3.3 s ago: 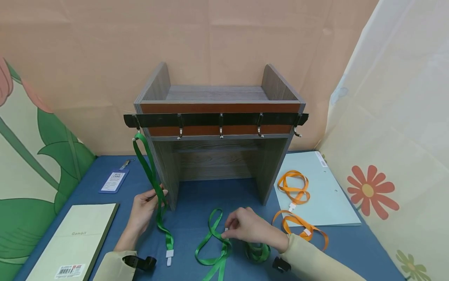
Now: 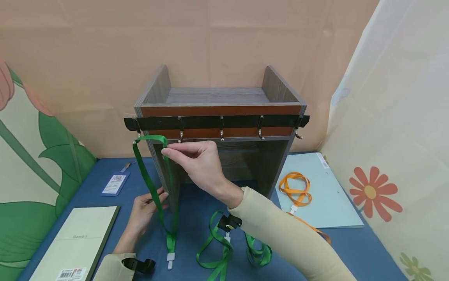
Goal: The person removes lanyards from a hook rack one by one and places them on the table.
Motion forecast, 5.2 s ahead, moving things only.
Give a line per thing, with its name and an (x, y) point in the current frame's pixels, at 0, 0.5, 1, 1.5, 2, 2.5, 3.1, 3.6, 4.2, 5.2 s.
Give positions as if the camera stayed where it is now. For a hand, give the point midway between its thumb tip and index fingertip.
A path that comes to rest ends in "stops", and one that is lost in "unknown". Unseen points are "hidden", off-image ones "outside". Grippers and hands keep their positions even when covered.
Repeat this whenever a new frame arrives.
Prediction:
green lanyard with white clip: (156, 194) (172, 191) (166, 186) (169, 180) (186, 204) (189, 218) (194, 238) (195, 252) (169, 251) (175, 252)
right hand: (164, 151) (166, 145) (164, 135) (172, 120) (180, 135) (187, 160) (194, 182) (177, 212) (167, 229) (183, 254)

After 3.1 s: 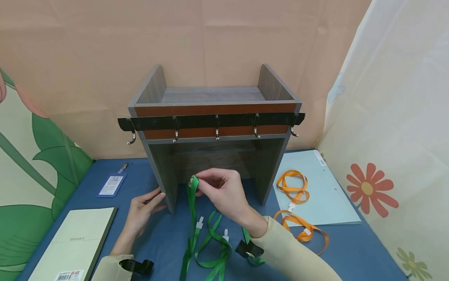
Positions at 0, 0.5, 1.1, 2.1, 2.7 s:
green lanyard with white clip: (192, 238) (193, 252) (167, 252) (173, 252) (173, 252)
right hand: (190, 182) (174, 213) (164, 230) (181, 255) (179, 251)

